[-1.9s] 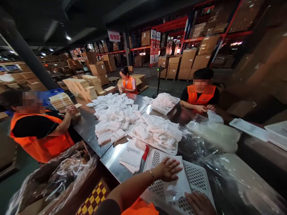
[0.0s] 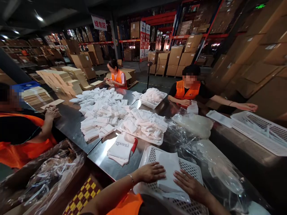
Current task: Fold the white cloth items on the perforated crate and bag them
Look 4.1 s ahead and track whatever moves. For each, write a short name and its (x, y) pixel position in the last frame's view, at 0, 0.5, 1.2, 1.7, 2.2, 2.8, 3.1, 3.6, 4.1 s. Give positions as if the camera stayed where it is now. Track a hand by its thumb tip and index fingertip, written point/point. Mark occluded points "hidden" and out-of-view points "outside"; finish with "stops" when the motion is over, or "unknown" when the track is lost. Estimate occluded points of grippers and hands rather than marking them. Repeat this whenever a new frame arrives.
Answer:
white printed cloth pouch: (170, 173) (169, 169) (172, 179) (167, 175) (167, 167) (167, 168) (166, 168) stops
left hand: (159, 180)/(165, 177) (160, 181)/(166, 175) (160, 161)/(168, 158) (158, 185)/(165, 182) (157, 172)/(161, 169) (155, 161)/(155, 169) (155, 162)/(155, 167) (154, 161)/(154, 167) (152, 161)/(153, 165)
right hand: (182, 184)/(173, 180) (184, 182)/(177, 178) (191, 166)/(186, 162) (178, 177)/(172, 178) (183, 174)/(181, 175) (179, 175)/(178, 181) (179, 173)/(178, 180) (177, 170)/(177, 176) (176, 169)/(176, 176)

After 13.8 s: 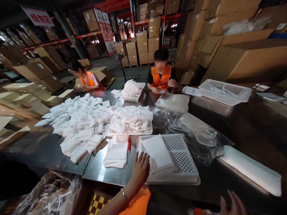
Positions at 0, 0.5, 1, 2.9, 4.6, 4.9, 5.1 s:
left hand: (147, 160)/(150, 154) (155, 152)/(155, 153) (153, 164)/(160, 161) (144, 155)/(153, 151) (148, 164)/(151, 163) (145, 155)/(148, 159) (143, 153)/(146, 158)

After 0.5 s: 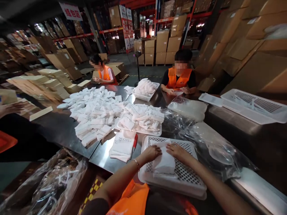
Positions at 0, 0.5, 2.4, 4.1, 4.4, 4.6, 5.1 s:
white printed cloth pouch: (164, 159) (164, 156) (165, 153) (162, 158) stops
left hand: (161, 156)/(160, 157) (157, 168)/(165, 167) (149, 157)/(160, 155) (152, 166)/(156, 166) (151, 156)/(153, 161) (149, 154)/(151, 159) (148, 153)/(150, 157)
right hand: (171, 151)/(166, 152) (178, 169)/(172, 171) (173, 151)/(170, 150) (174, 165)/(171, 166) unknown

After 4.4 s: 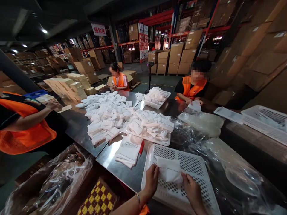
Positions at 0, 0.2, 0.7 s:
left hand: (157, 166)/(159, 172) (156, 163)/(157, 170) (154, 163)/(156, 167)

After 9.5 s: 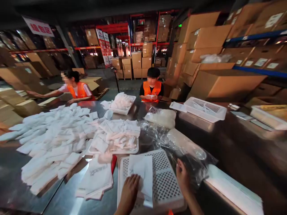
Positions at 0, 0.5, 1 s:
white printed cloth pouch: (141, 177) (140, 176) (148, 183)
left hand: (133, 184)/(139, 175) (130, 186)/(138, 181) (137, 192)/(139, 194)

